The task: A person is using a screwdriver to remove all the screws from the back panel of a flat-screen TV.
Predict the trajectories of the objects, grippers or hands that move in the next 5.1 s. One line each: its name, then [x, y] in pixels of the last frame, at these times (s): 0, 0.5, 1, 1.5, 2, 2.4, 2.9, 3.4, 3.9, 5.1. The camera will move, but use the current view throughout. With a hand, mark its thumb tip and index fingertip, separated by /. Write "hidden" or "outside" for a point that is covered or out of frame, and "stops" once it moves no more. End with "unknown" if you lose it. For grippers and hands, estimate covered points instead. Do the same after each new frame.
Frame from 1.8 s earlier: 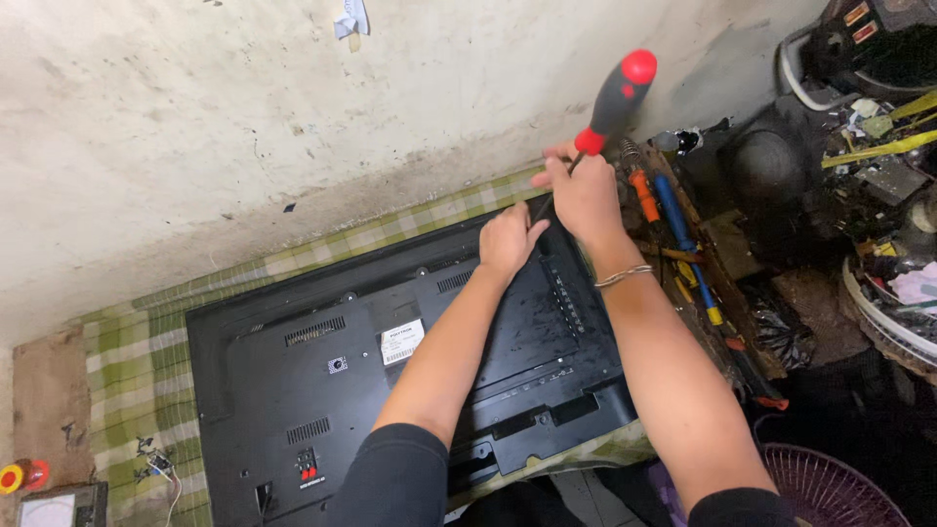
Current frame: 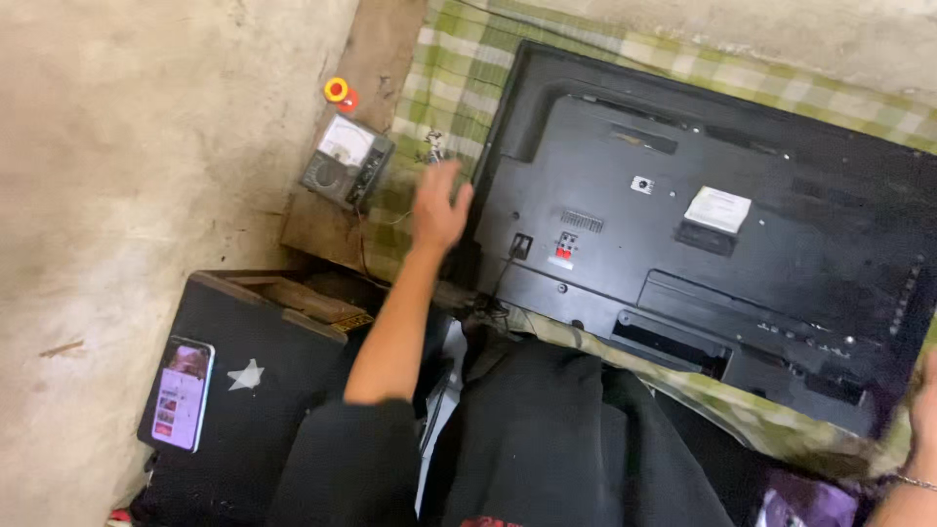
black power cord with plug: [490, 305] [490, 305] [467, 268] [461, 277] stops
left hand: [470, 182]/[458, 163] [445, 296]/[450, 280] [467, 286]/[454, 271] [579, 302]/[575, 268] [585, 341]/[602, 294] [669, 372]/[687, 330] [722, 346]/[726, 327] [749, 324]/[801, 328] [732, 339]/[781, 349] [845, 388]/[846, 382]

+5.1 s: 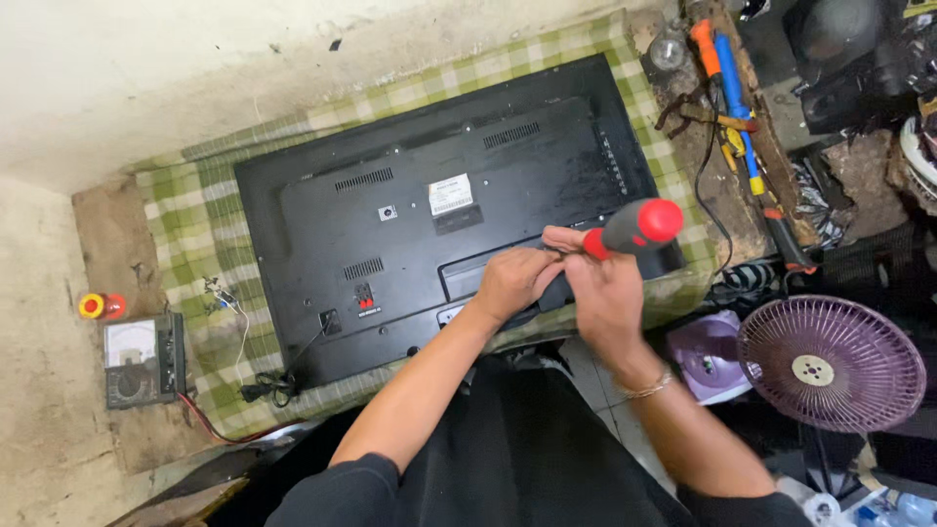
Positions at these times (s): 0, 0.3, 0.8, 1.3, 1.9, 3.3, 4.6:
red and black screwdriver: [608, 239] [598, 232] [575, 221] [592, 235] [671, 230] [861, 279] [845, 166]
left hand: [563, 264]/[561, 259] [567, 261]/[542, 267] [557, 241]/[535, 268] [564, 252]/[548, 255] [520, 265]/[533, 250] [210, 279]/[209, 285] [721, 216]/[711, 214]
right hand: [563, 256]/[551, 233] [617, 243]/[579, 220] [545, 240]/[573, 225] [553, 243]/[558, 229] [598, 243]/[593, 209] [765, 242]/[758, 245] [771, 172]/[802, 152]

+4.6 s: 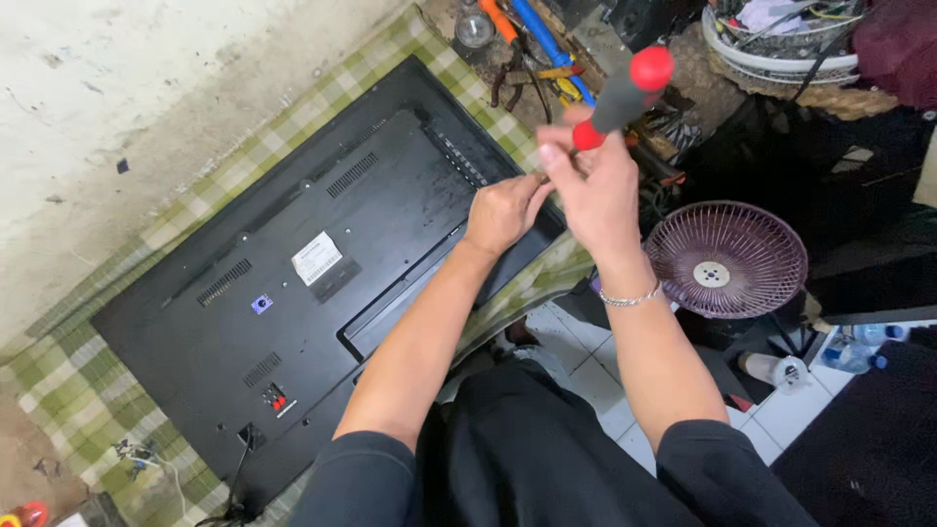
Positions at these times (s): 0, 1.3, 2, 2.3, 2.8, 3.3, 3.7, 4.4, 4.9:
red and black screwdriver: [597, 124] [551, 120] [597, 110] [614, 118] [499, 101] [510, 127] [501, 126] stops
left hand: [548, 189]/[541, 189] [534, 173]/[520, 165] [517, 216]/[516, 214] [517, 209]/[514, 209] [271, 281]/[282, 286] [151, 496]/[156, 489] [283, 340]/[265, 335] [500, 288]/[495, 245] [539, 257]/[520, 208]
right hand: [544, 150]/[565, 118] [508, 161]/[521, 142] [534, 132]/[529, 118] [538, 150]/[559, 90] [521, 135]/[523, 125] [540, 163]/[542, 153] [522, 282]/[500, 226] [508, 198]/[501, 186] [609, 115]/[618, 94]

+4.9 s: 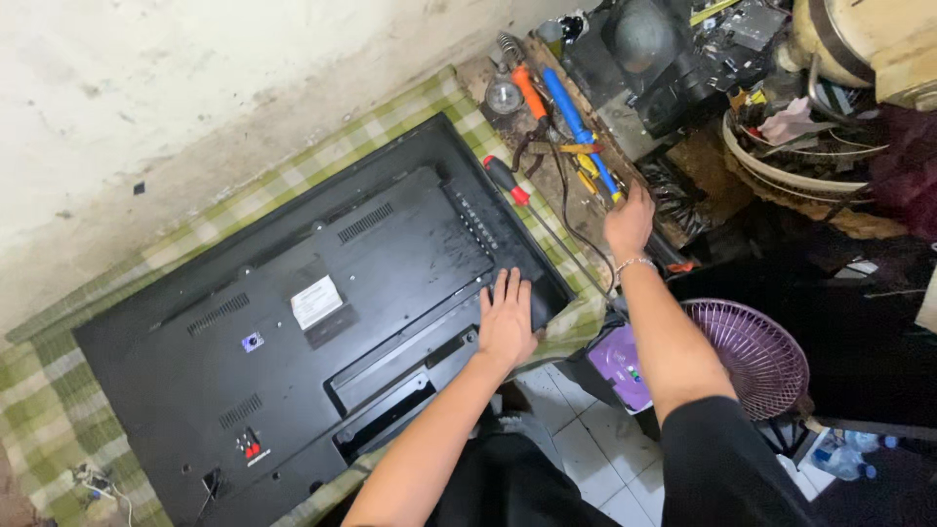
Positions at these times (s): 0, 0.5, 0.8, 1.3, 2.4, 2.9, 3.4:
thin metal pry tool: hidden hidden hidden hidden [638, 216] [580, 320] [585, 319]
right hand: [622, 200]/[633, 181] [595, 184]/[619, 167] [607, 190]/[604, 195] [583, 197]/[590, 192] [640, 225]/[641, 221] [581, 339]/[578, 327] [596, 339]/[584, 330]

